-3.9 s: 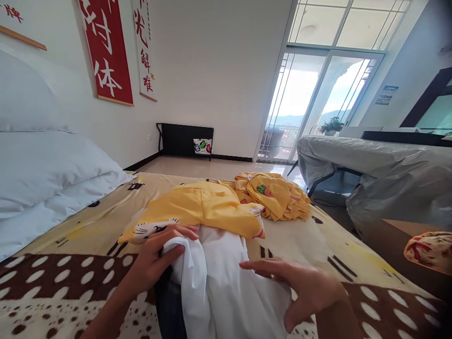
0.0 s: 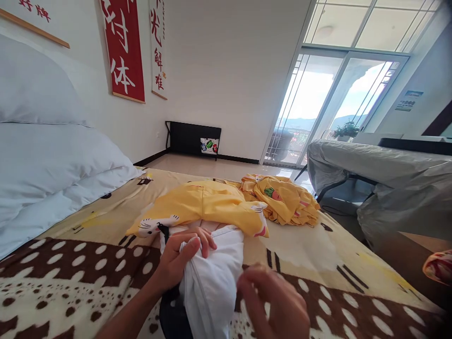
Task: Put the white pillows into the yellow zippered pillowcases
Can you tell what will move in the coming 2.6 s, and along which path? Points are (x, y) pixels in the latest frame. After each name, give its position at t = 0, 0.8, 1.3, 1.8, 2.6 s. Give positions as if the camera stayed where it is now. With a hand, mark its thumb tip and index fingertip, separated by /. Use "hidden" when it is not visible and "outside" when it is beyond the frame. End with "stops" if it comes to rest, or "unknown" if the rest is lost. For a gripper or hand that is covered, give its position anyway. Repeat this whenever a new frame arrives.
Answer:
white pillow with dark patch: (206, 282) (247, 298) (224, 267) (211, 282) (210, 288)
left hand: (200, 238)/(204, 261) (257, 242)/(253, 271) (214, 214)/(211, 232) (220, 218)/(217, 235) (190, 244)/(200, 236)

